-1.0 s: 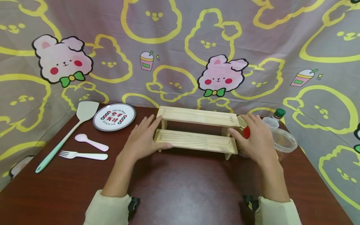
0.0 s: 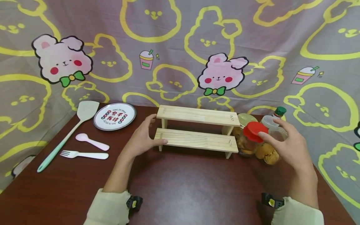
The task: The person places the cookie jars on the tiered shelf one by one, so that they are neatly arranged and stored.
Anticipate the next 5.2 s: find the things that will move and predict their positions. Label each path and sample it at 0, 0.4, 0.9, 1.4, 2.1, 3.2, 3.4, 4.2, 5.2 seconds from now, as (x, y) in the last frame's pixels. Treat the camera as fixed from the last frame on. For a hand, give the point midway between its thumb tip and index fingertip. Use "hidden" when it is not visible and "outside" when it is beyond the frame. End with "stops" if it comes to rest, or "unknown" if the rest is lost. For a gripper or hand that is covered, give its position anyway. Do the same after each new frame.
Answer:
large clear-lidded cookie jar: (273, 146) (273, 146) (275, 145) (275, 144) (288, 136) (288, 124) (280, 122) (243, 115) (202, 104)
left hand: (161, 128) (162, 133) (161, 134) stops
right hand: (269, 125) (278, 130) (281, 134) (282, 134) (299, 125) (299, 112) (290, 112) (247, 104) (201, 90)

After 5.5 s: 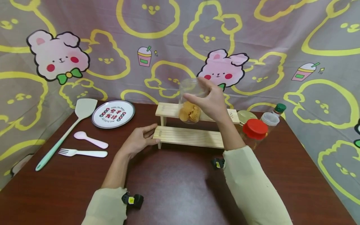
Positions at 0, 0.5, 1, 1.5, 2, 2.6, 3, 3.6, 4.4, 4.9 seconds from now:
large clear-lidded cookie jar: (192, 101) (178, 97) (171, 94) stops
right hand: (191, 86) (175, 81) (169, 79) (170, 79) (171, 78) (190, 85) (206, 90) (234, 94) (261, 104) (260, 114)

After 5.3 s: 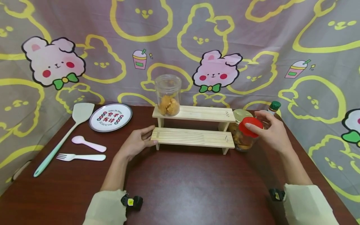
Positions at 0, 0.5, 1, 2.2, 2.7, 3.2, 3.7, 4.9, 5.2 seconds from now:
red-lidded cookie jar: (247, 134) (247, 133) (250, 127) (248, 103) (235, 98) (225, 96) (220, 96) stops
right hand: (252, 118) (247, 123) (251, 115) (252, 85) (237, 80) (225, 79) (219, 80) (226, 81) (231, 85)

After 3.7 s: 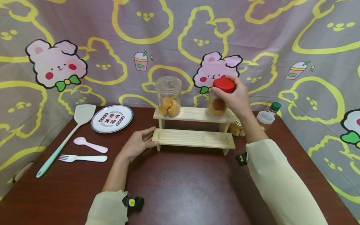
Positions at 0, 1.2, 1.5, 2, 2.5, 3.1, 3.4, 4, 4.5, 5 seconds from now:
small slim cookie jar with translucent lid: (263, 122) (263, 122) (263, 122) (263, 122) (263, 122) (263, 122) (263, 122) (264, 128) (266, 130) (271, 129)
right hand: (219, 81) (226, 82) (231, 86) (244, 94) (253, 98) (263, 104) (264, 108) (262, 113) (263, 114) (267, 109)

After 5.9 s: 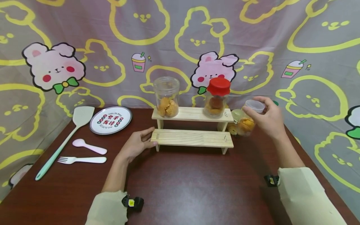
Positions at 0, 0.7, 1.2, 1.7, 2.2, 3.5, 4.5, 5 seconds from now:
small slim cookie jar with translucent lid: (249, 117) (230, 118) (218, 119) (206, 120) (191, 122) (173, 124) stops
right hand: (249, 103) (228, 103) (215, 105) (203, 107) (186, 110) (166, 114) (167, 112) (175, 111)

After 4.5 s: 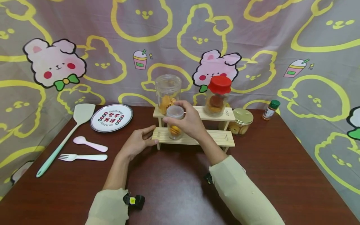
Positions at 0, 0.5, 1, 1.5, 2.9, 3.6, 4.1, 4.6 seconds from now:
short gold-lidded cookie jar: (241, 121) (241, 121) (241, 121) (241, 121) (241, 121) (246, 121) (246, 120) (248, 118)
right hand: (169, 111) (176, 110) (192, 109) (212, 107) (250, 107) (244, 113) (243, 114) (244, 111)

